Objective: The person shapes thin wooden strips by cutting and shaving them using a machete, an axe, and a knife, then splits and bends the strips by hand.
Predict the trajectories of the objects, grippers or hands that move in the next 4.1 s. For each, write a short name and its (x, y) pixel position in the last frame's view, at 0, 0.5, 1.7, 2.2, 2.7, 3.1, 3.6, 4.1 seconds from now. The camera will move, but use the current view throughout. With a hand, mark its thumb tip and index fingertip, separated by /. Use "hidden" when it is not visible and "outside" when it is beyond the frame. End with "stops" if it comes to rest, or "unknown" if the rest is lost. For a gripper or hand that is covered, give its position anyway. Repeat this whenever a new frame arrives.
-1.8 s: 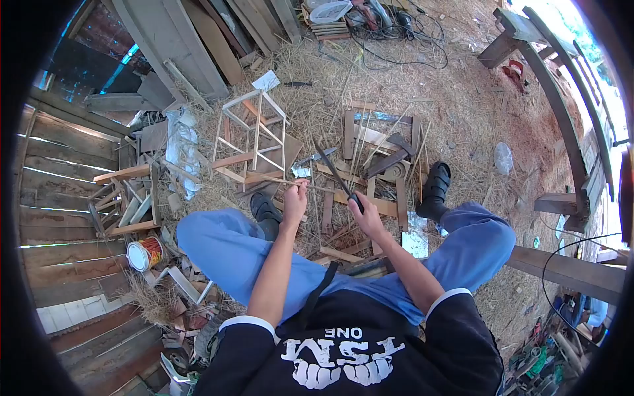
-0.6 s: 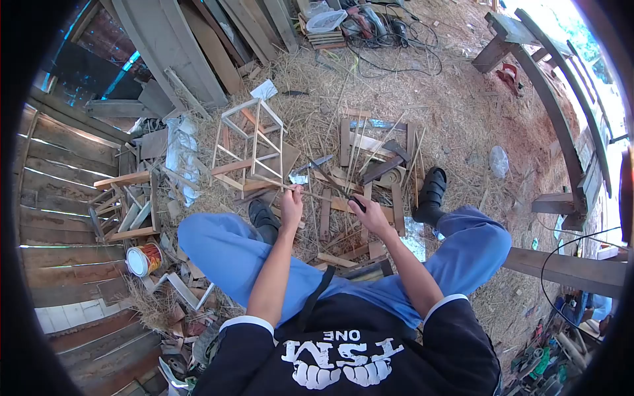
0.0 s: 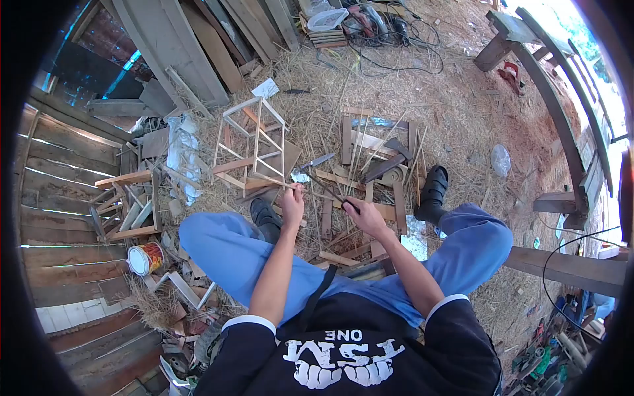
black-handled machete: (335, 194) (335, 199) (334, 203) (339, 203) (335, 204) (349, 209) (349, 209) (354, 212)
right hand: (348, 204)/(347, 200) (348, 209)/(350, 206) (344, 213)/(347, 213) (351, 212)/(353, 215) (344, 215)/(346, 213) (357, 215)/(358, 215) stops

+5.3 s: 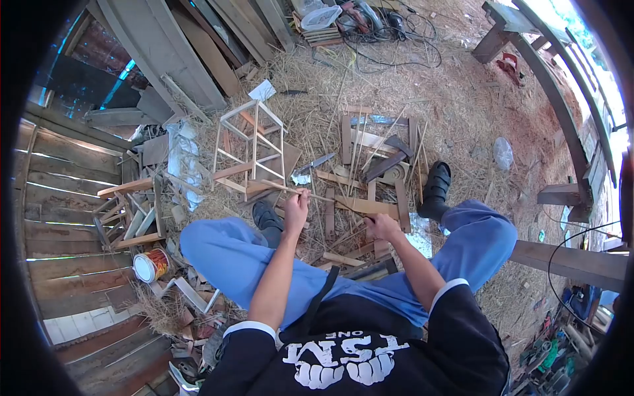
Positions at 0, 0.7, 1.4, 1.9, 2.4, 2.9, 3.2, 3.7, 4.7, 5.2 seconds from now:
black-handled machete: (360, 215) (349, 210) (354, 216) (353, 215) (350, 214) (351, 214) (349, 212) (345, 210) (345, 211) (343, 216)
thin wooden strip: (298, 192) (303, 191) (313, 194) (313, 193) (303, 194) (326, 200) (316, 189) (309, 195) (297, 194) (299, 191)
left hand: (305, 189)/(307, 190) (311, 191)/(314, 191) (320, 193)/(322, 192) (320, 194)/(323, 193) (312, 193)/(315, 194) (333, 198)/(335, 195) (323, 191)/(325, 190) (318, 195)/(321, 195) (304, 191)/(310, 193) (308, 191)/(314, 193)
right hand: (366, 219)/(367, 218) (356, 215)/(358, 216) (355, 215)/(358, 216) (353, 214)/(354, 221) (352, 210)/(353, 220) (351, 213)/(352, 221) (349, 209)/(349, 219) (344, 209)/(347, 222) (345, 211)/(352, 227) (341, 215)/(345, 225)

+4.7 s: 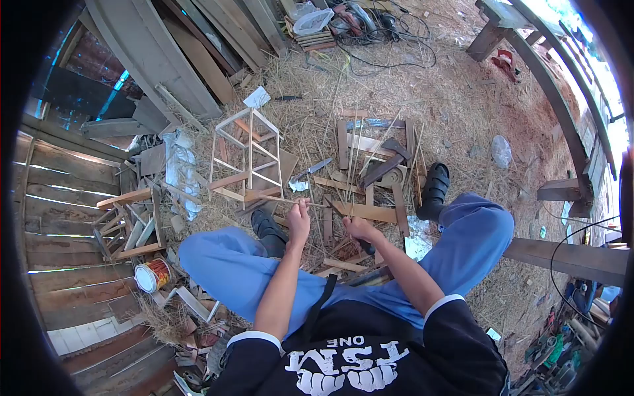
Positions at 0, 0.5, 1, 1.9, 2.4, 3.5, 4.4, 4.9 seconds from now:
black-handled machete: (344, 218) (342, 223) (344, 218) (386, 156) (468, 117) (447, 136) (445, 143) (444, 140)
thin wooden strip: (294, 202) (296, 199) (304, 199) (322, 173) (423, 135) (373, 152) (395, 156) (424, 159)
left hand: (301, 199)/(307, 200) (305, 199)/(311, 201) (310, 198)/(315, 199) (315, 163)/(333, 169) (420, 167)/(429, 167) (380, 152)/(381, 143) (406, 156)/(401, 153) (429, 158)/(421, 152)
right hand: (343, 217)/(351, 233) (339, 223)/(344, 232) (340, 216)/(349, 233) (392, 184)/(395, 187) (454, 170)/(463, 158) (437, 167)/(439, 155) (436, 168)/(435, 163) (435, 167)/(437, 161)

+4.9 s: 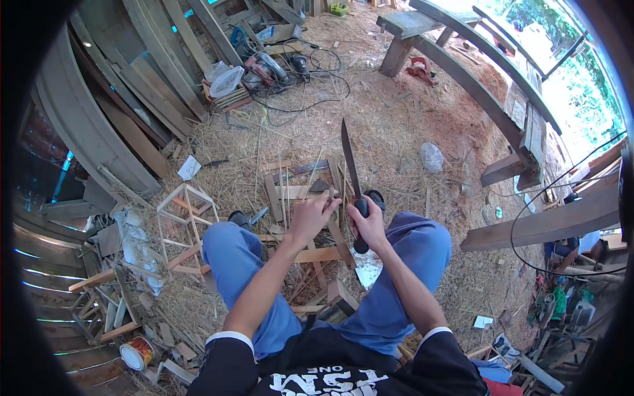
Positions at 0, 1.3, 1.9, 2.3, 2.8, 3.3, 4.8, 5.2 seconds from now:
black-handled machete: (353, 178) (345, 176) (344, 176) (344, 180) (337, 184) (345, 187) (343, 185) (349, 184)
thin wooden strip: (336, 203) (341, 207) (342, 215) (341, 221) (338, 218) (340, 230) (339, 210) (343, 211)
left hand: (339, 201)/(332, 196) (340, 204)/(335, 189) (340, 208)/(342, 191) (338, 207)/(342, 194) (333, 208)/(338, 195) (340, 210)/(343, 199) (337, 199)/(334, 182) (340, 206)/(338, 180)
right hand: (349, 206)/(351, 199) (349, 228)/(353, 209) (346, 230)/(351, 211) (348, 232)/(354, 215) (342, 236)/(354, 215) (349, 236)/(358, 219) (353, 229)/(356, 220) (356, 227)/(361, 218)

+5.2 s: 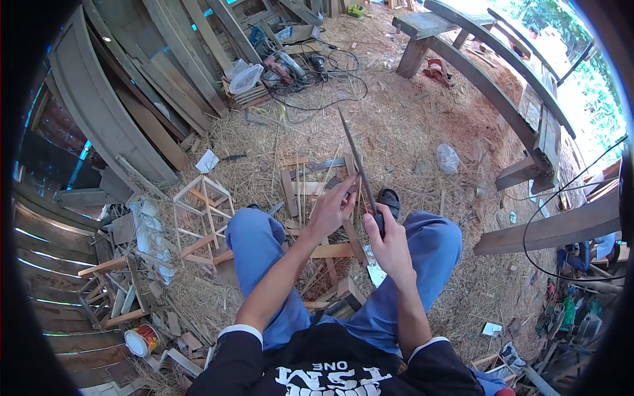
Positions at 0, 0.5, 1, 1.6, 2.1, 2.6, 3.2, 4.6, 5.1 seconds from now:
black-handled machete: (362, 174) (355, 177) (367, 165) (366, 146) (364, 146) (368, 157) (358, 169) (353, 179) (374, 175)
thin wooden strip: (356, 203) (352, 222) (362, 190) hidden hidden hidden (365, 220) hidden (370, 219)
wooden-handled axe: (334, 185) (334, 185) (334, 185) (334, 185) (338, 187) (315, 196) (298, 167) (371, 186) (387, 168)
left hand: (353, 197)/(352, 172) (349, 197)/(351, 173) (327, 199)/(326, 181) (328, 223)/(319, 208) (336, 222)/(324, 210) (309, 217)/(306, 222) (273, 228)/(275, 215) (322, 213)/(306, 189) (322, 205)/(305, 179)
right hand: (368, 216)/(373, 209) (359, 221)/(369, 211) (373, 199)/(374, 198) (373, 183)/(376, 180) (370, 179)/(371, 180) (377, 196)/(380, 193) (367, 216)/(374, 208) (361, 216)/(367, 219) (377, 214)/(387, 216)

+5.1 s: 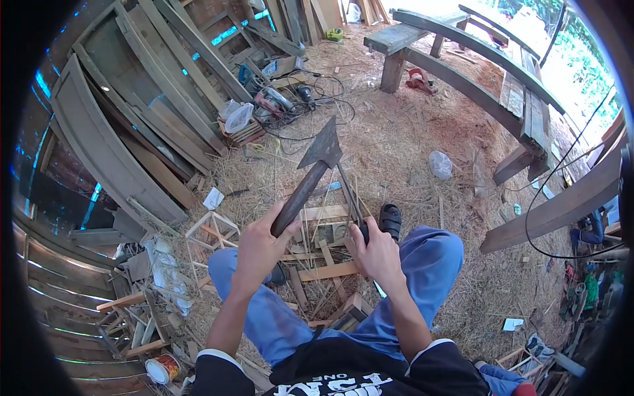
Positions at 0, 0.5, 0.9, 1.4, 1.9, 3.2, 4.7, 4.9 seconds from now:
black-handled machete: (350, 193) (345, 199) (350, 198) (346, 190) (349, 190) (351, 202) (345, 214) (345, 214)
wooden-handled axe: (304, 188) (319, 188) (305, 189) (312, 200) (304, 182) (312, 191) (284, 189) (289, 179)
left hand: (301, 225)/(285, 205) (304, 227)/(292, 204) (298, 225)/(284, 202) (303, 235)/(292, 211) (298, 222)/(283, 206) (307, 217)/(295, 207) (306, 227)/(296, 224) (294, 215)/(283, 212)
right hand: (355, 227)/(368, 229) (348, 228)/(358, 231) (355, 227)/(364, 229) (353, 223)/(362, 224) (356, 223)/(364, 227) (354, 226)/(362, 225) (350, 231)/(357, 237) (351, 234)/(359, 238)

